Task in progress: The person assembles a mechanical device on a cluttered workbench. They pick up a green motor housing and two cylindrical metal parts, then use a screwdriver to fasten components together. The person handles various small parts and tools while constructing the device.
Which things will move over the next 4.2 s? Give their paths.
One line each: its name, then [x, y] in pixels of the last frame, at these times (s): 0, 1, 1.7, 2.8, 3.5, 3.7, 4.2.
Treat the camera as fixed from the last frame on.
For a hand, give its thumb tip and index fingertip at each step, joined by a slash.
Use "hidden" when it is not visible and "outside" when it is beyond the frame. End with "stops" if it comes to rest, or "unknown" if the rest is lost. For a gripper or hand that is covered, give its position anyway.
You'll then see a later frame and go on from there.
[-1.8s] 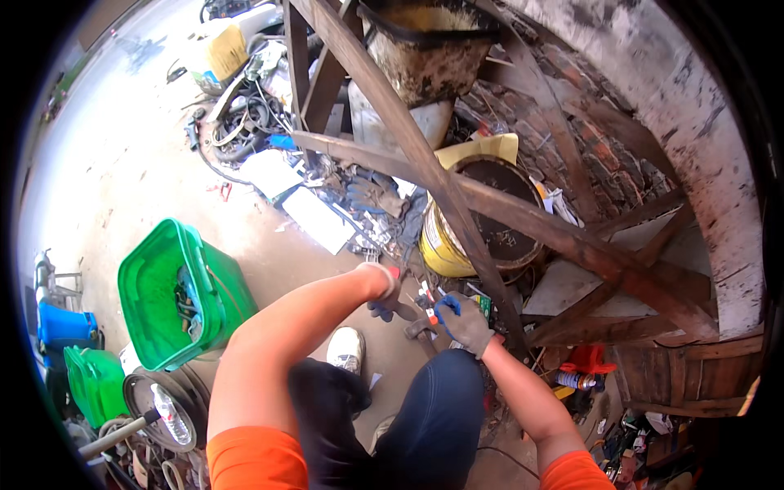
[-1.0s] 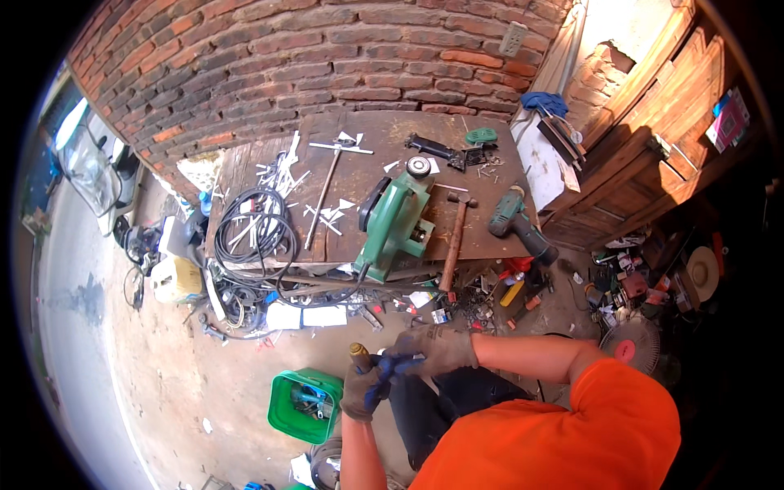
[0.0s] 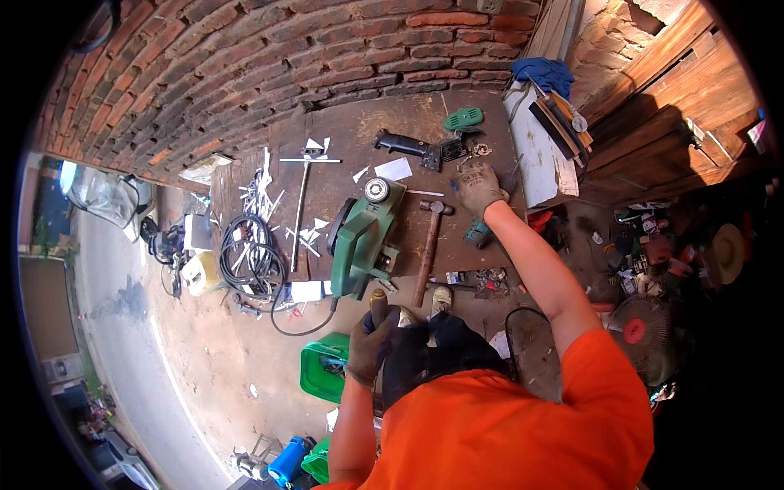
green planer housing: [365, 238] [365, 238] [367, 227] [331, 227] stops
metal cutter drum and rotor assembly: [339, 227] [339, 227] [341, 220] [314, 224] stops
yellow and black screwdriver: [379, 307] hidden [438, 185] [416, 163] stops
metal T-handle wrench: [300, 208] [300, 208] [300, 208] [306, 201] [308, 240] [399, 251] [385, 251]
wooden-handled hammer: [428, 251] [428, 251] [428, 251] [433, 228] [429, 251] stops
left hand: [393, 314]/[396, 311] [435, 317]/[431, 294] [364, 251]/[350, 230] [304, 245]/[294, 239] [302, 315]/[318, 306] [382, 313]/[394, 309] [381, 307]/[388, 303]
right hand: [459, 188]/[460, 179] [454, 318]/[442, 294] [447, 208]/[452, 183] [419, 242]/[436, 217] [480, 197]/[498, 169] [498, 255]/[520, 224] [459, 271]/[478, 242]

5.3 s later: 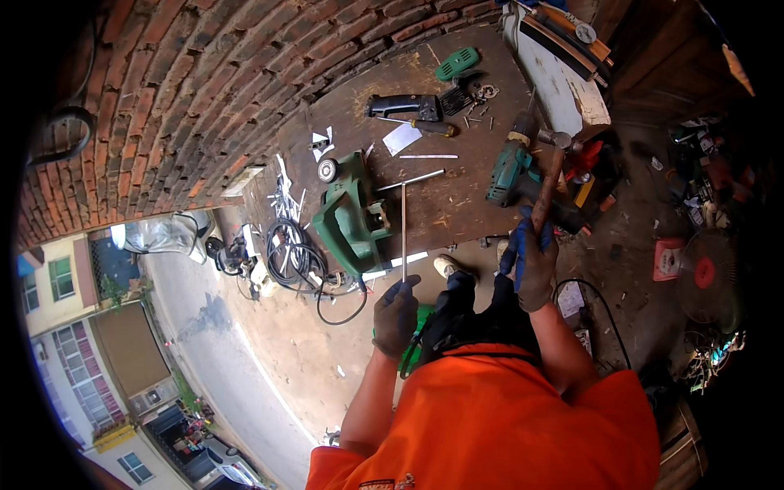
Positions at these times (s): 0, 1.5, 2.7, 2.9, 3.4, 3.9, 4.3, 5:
green planer housing: [349, 217] [349, 217] [349, 217] [374, 209] [393, 208] [379, 209] [376, 198] [387, 206]
metal cutter drum and rotor assembly: [341, 214] [341, 214] [341, 214] [347, 214] [363, 206] [361, 206] [342, 206] [327, 195]
metal T-handle wrench: [404, 233] [410, 232] [447, 193] stops
wooden-handled hammer: [548, 190] [497, 183] [405, 218] [379, 209] stops
left hand: [406, 288]/[417, 280] [418, 289]/[426, 282] [317, 263]/[324, 251] [337, 231]/[334, 220] [357, 213]/[353, 210] [351, 215]/[345, 209] [320, 215]/[317, 207] [308, 203]/[307, 199]
right hand: [514, 226]/[506, 217] [493, 229]/[484, 225] [480, 239]/[474, 211] [472, 241]/[473, 214] [391, 230]/[411, 203] [354, 237]/[362, 219] [364, 227]/[371, 207] [406, 223]/[397, 207]

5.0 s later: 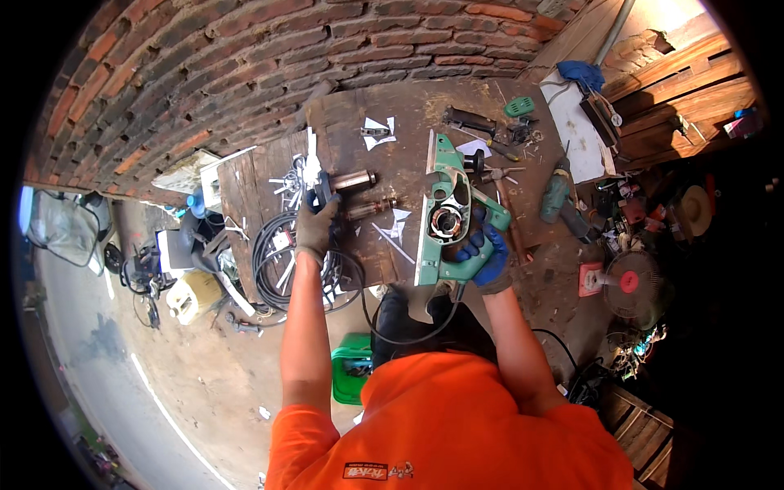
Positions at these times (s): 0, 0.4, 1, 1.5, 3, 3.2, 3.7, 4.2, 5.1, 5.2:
green planer housing: [456, 212] [464, 206] [416, 200] [430, 189] stops
metal cutter drum and rotor assembly: [349, 194] [347, 195] [332, 215] [380, 235] [433, 253] [436, 254] [436, 256] [446, 267] [461, 264] [457, 265]
left hand: [334, 197]/[326, 194] [342, 196]/[319, 192] [297, 227]/[307, 201] [346, 249]/[321, 203] [390, 258]/[377, 207] [394, 260]/[381, 207] [408, 261]/[396, 204] [423, 282]/[401, 215] [450, 288]/[408, 221] [441, 284]/[406, 223]
right hand: [491, 228]/[478, 213] [494, 222]/[486, 218] [398, 220]/[409, 206] [463, 293]/[460, 245] [478, 273]/[491, 210] [483, 270]/[490, 215] [489, 273]/[496, 222] [489, 281]/[495, 229] [490, 282]/[487, 244] [487, 281]/[486, 236]

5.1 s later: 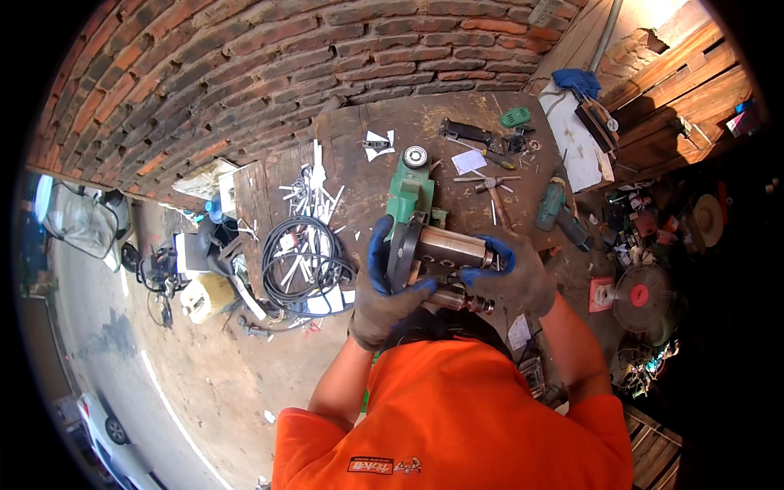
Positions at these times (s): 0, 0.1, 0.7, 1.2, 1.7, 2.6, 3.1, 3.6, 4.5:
green planer housing: [412, 196] [412, 196] [400, 208] [340, 186] [348, 195] stops
metal cutter drum and rotor assembly: [439, 261] [435, 262] [283, 297] [302, 303] [433, 212] [434, 212] [432, 212] [438, 211] [427, 215]
yellow and black screwdriver: [491, 156] [491, 156] [491, 156] [491, 156] [491, 156] [512, 215] [499, 206] [495, 218] [479, 239]
left hand: [428, 283]/[391, 221] [420, 279]/[391, 224] [254, 311]/[264, 287] [273, 314]/[279, 282] [434, 237]/[404, 187] [432, 214]/[426, 190] [422, 207]/[421, 194] [422, 211]/[422, 193] [415, 210]/[408, 201]
right hand: [468, 279]/[466, 244] [463, 278]/[464, 235] [382, 223]/[400, 217] [329, 208]/[352, 202] [496, 170]/[499, 153] [515, 225]/[510, 211] [490, 208]/[494, 217] [489, 228]/[489, 222] [469, 251]/[467, 243]

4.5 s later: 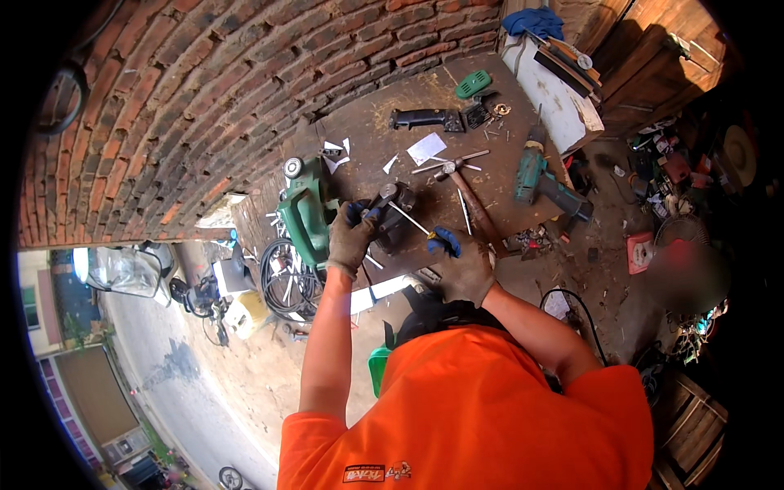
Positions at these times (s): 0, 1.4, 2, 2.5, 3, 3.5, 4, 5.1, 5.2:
metal cutter drum and rotor assembly: [391, 214] [393, 212] [396, 208] [398, 208] [400, 207] [400, 209] [404, 207] [430, 207] [432, 206]
yellow and black screwdriver: [430, 235] [409, 238] [431, 222] [421, 239] [413, 238] [410, 240] [416, 219] [493, 204] [498, 200]
left hand: [375, 213]/[370, 205] [380, 211]/[370, 202] [379, 216]/[376, 197] [377, 210]/[374, 204] [379, 208]/[372, 197] [380, 211]/[376, 203] [383, 204]/[377, 198] [414, 211]/[415, 192] [415, 207]/[416, 189]
right hand: [432, 246]/[435, 236] [406, 251]/[413, 234] [443, 234]/[439, 216] [425, 256]/[427, 235] [413, 255]/[418, 232] [411, 256]/[417, 232] [420, 236]/[420, 209] [507, 214]/[493, 199] [517, 207]/[499, 200]

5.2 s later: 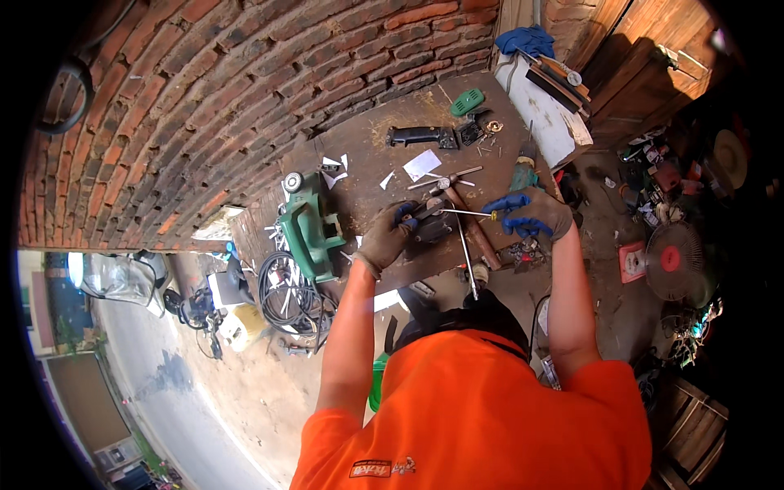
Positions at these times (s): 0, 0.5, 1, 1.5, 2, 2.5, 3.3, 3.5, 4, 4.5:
metal cutter drum and rotor assembly: [428, 220] [403, 220] [394, 220] [398, 221] [402, 221] [395, 221] [407, 220] [410, 218] [426, 229] [441, 263]
yellow and black screwdriver: [491, 214] [455, 235] [433, 236] [431, 226] [427, 229] [485, 200] [474, 195] stops
black rubber drive belt: hidden hidden hidden hidden [383, 204] [365, 206] [369, 219] [376, 211] [367, 202] [367, 202]
left hand: [411, 222]/[413, 205] [381, 221]/[381, 203] [370, 221]/[371, 207] [372, 222]/[372, 208] [382, 221]/[372, 218] [369, 219]/[362, 222] [392, 235]/[380, 228] [381, 227]/[372, 228] [420, 263]/[403, 203] [439, 301]/[412, 231]
right hand: [510, 221]/[492, 214] [468, 250]/[456, 234] [442, 257]/[433, 234] [442, 246]/[438, 235] [434, 249]/[429, 226] [481, 215]/[490, 193] [418, 228]/[425, 198] [424, 232]/[429, 201] [442, 250]/[440, 225] [475, 289]/[471, 235]

